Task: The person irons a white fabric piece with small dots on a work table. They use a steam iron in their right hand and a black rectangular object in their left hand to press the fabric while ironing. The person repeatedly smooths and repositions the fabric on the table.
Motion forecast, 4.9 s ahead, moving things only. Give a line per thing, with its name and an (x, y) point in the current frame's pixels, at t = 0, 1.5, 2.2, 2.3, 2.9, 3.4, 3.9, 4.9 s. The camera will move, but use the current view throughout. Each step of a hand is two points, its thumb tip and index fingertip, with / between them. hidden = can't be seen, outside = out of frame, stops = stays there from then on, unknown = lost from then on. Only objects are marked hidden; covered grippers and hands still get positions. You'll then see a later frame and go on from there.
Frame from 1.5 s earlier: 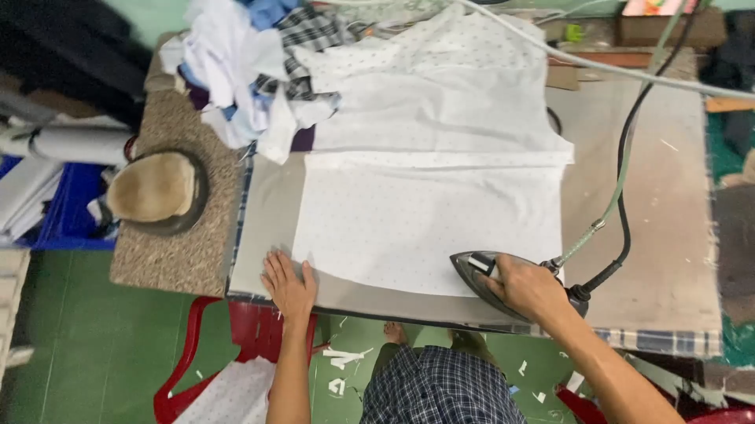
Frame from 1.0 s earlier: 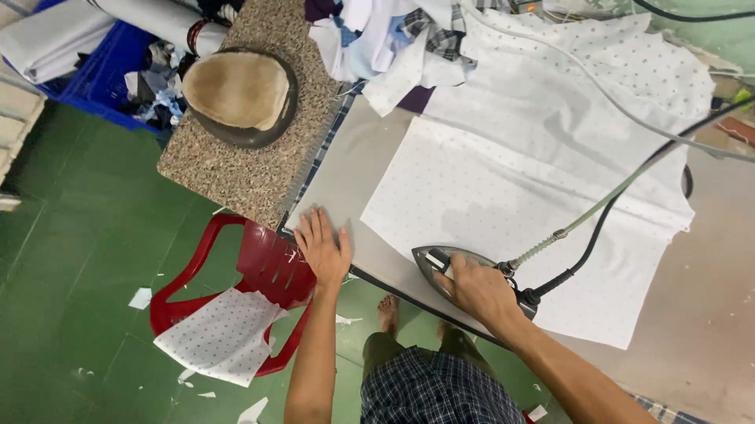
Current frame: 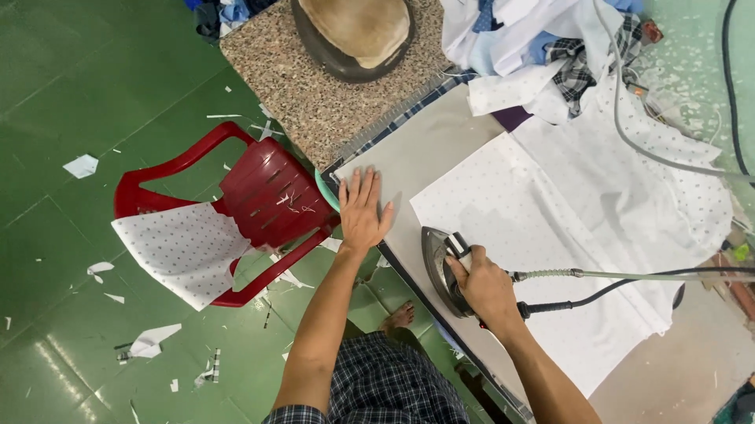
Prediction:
steam iron: (462, 279) (461, 291) (546, 370) (541, 362) (517, 337) (437, 197) (479, 272) (589, 394)
left hand: (392, 200)/(379, 173) (417, 210)/(382, 176) (422, 212)/(385, 173) (420, 211)/(386, 174) (408, 200)/(382, 171) (399, 198)/(381, 172) (408, 200)/(384, 172) (479, 208)/(481, 191)
right hand: (448, 264)/(471, 256) (449, 271)/(465, 274) (541, 380)/(568, 359) (533, 418)/(572, 382) (514, 331)/(527, 312) (434, 172)/(442, 167) (505, 248)/(510, 264) (685, 397)/(671, 417)

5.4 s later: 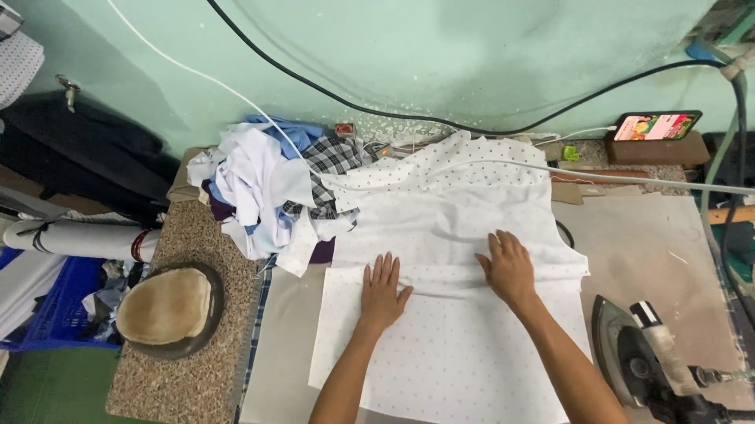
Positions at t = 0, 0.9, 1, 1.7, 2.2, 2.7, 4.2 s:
steam iron: (643, 363) (643, 363) (643, 363) (643, 363) (630, 354) (682, 365) (692, 346)
white dotted shirt fabric: (448, 283) (443, 317) (446, 317) (446, 317) (446, 317) (446, 317) (451, 336)
black rectangular block: hidden (433, 209) (432, 209) (461, 369) (503, 404) (296, 371) (264, 373)
left hand: (412, 286)/(397, 260) (412, 286)/(395, 270) (412, 286)/(395, 270) (476, 417)/(443, 329) outside/(518, 385) (314, 378)/(293, 355) (366, 399)/(340, 372)
right hand: (478, 256)/(492, 237) (465, 220)/(460, 204) (467, 218)/(455, 182) (464, 415)/(456, 328) (644, 341)/(672, 322) (700, 350)/(745, 340) (533, 408)/(543, 373)

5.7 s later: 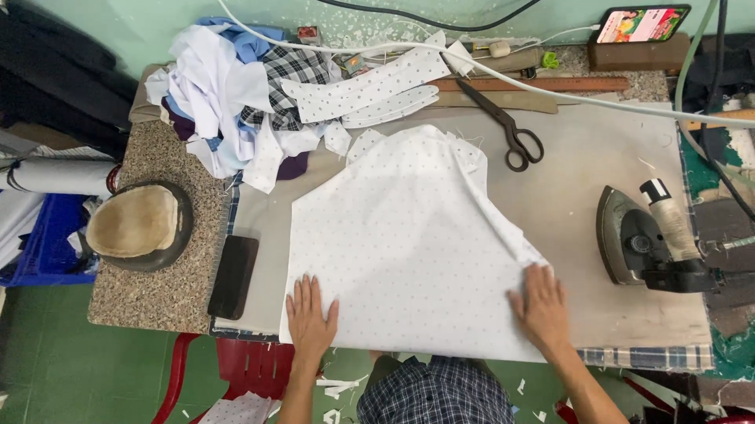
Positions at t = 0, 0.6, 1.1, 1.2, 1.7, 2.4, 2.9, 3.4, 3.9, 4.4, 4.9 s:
steam iron: (645, 241) (645, 241) (645, 241) (645, 241) (645, 241) (640, 240) (598, 279) (401, 318) (416, 253) (419, 265) (407, 262)
left hand: (336, 302)/(313, 277) (355, 288)/(333, 262) (356, 287)/(334, 261) (357, 288)/(336, 261) (358, 296)/(337, 268) (403, 327)/(377, 296) (412, 335)/(390, 304) (322, 278)/(305, 250) (300, 229)/(296, 218) (320, 150)/(316, 153) (343, 225)/(341, 203)
right hand: (509, 292)/(528, 265) (475, 183)/(490, 173) (461, 255)/(473, 227) (461, 285)/(474, 255) (484, 303)/(499, 276) (648, 222)/(674, 214) (585, 258)/(611, 245) (382, 324)/(385, 310) (399, 254)/(402, 234) (402, 260)/(407, 251) (400, 279)/(399, 252)

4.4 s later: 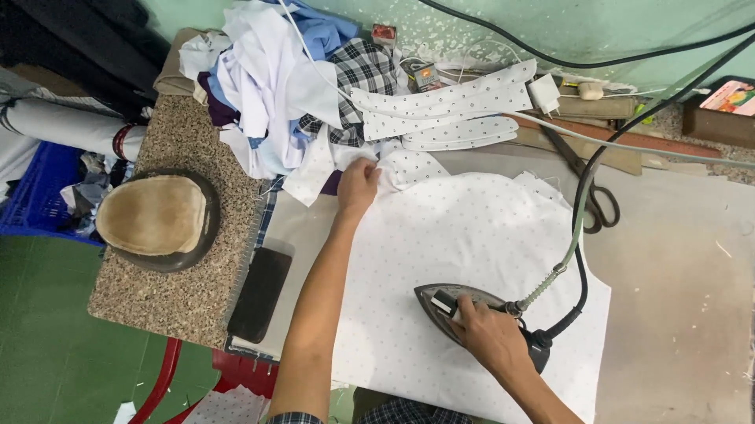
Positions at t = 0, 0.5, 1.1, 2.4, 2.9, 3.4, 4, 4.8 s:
steam iron: (475, 322) (472, 325) (462, 323) (356, 235) (357, 240) (491, 339) (480, 386) (339, 292)
black rectangular block: (260, 294) (260, 294) (260, 294) (260, 294) (350, 336) (361, 301) (325, 351) (348, 347)
left hand: (378, 169)/(374, 171) (394, 258)/(394, 232) (380, 294)/(369, 263) (306, 305)/(276, 281) (360, 345)/(344, 318) (378, 317)/(369, 293) (339, 366)/(325, 339) (342, 362)/(358, 343)
right hand: (459, 314)/(466, 306) (463, 345)/(470, 319) (445, 323)/(450, 300) (326, 228)/(351, 220) (325, 229)/(348, 221) (473, 314)/(500, 322) (452, 387)/(465, 370) (307, 301)/(331, 282)

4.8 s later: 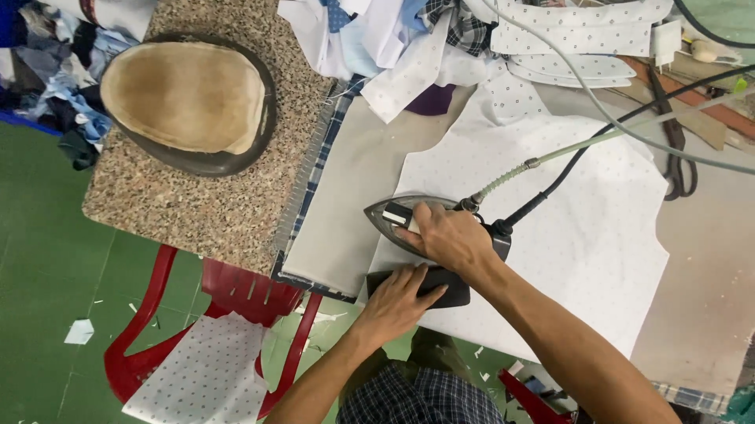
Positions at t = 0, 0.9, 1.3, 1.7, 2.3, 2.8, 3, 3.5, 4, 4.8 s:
steam iron: (433, 228) (417, 150) (409, 140) (414, 144) (527, 218) (636, 265) (656, 275) (596, 295) (440, 304) (611, 308)
black rectangular block: (419, 287) (386, 240) (384, 240) (386, 241) (409, 186) (412, 179) (412, 180) (401, 258) (356, 320) (431, 267)
left hand: (418, 302)/(447, 284) (402, 255)/(399, 222) (403, 252)/(397, 221) (406, 250)/(400, 222) (433, 197)/(430, 166) (442, 187)/(438, 159) (442, 186)/(437, 158) (425, 266)/(423, 239) (381, 332)/(367, 306) (457, 283)/(453, 253)
right hand: (398, 234)/(429, 216) (387, 165)/(418, 142) (378, 147)/(411, 129) (383, 130)/(415, 123) (508, 187)/(526, 199) (634, 235)/(642, 252) (657, 244)/(665, 261) (579, 281)/(593, 280) (408, 295)/(418, 273) (620, 273)/(624, 284)

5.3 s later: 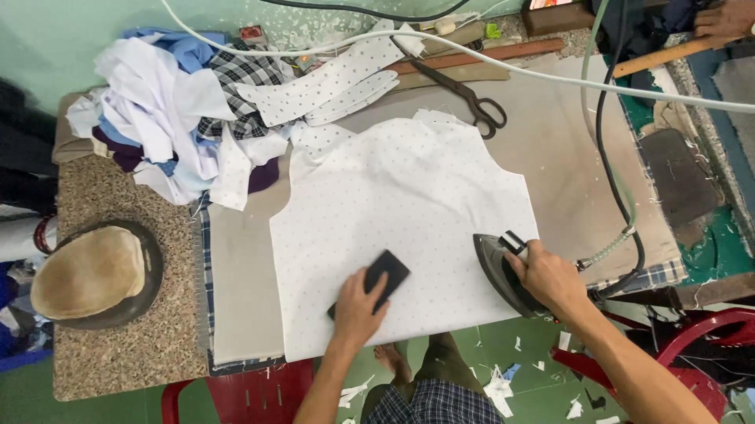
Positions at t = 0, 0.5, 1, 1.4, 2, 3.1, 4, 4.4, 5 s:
steam iron: (521, 277) (526, 219) (491, 236) (343, 251) (278, 219) (557, 237) (589, 202) stops
white dotted shirt fabric: (401, 236) (401, 236) (401, 236) (401, 236) (401, 236) (401, 236) (401, 236) (404, 232) (396, 252)
black rectangular block: (369, 287) (474, 274) (307, 269) (295, 317) (288, 320) (442, 263) (220, 289) (213, 289) (213, 289)
left hand: (388, 299)/(386, 272) (484, 294)/(496, 271) (328, 269)/(309, 253) (319, 315)/(294, 302) (314, 316)/(292, 302) (450, 282)/(449, 253) (243, 291)/(224, 274) (320, 260)/(295, 242) (319, 344)/(290, 323)
right hand: (509, 258)/(531, 255) (514, 197)/(542, 200) (475, 239)/(487, 226) (311, 268)/(321, 244) (239, 213)/(263, 198) (548, 203)/(567, 217) (517, 234)/(542, 204) (432, 246)/(439, 218) (447, 336)/(449, 303)

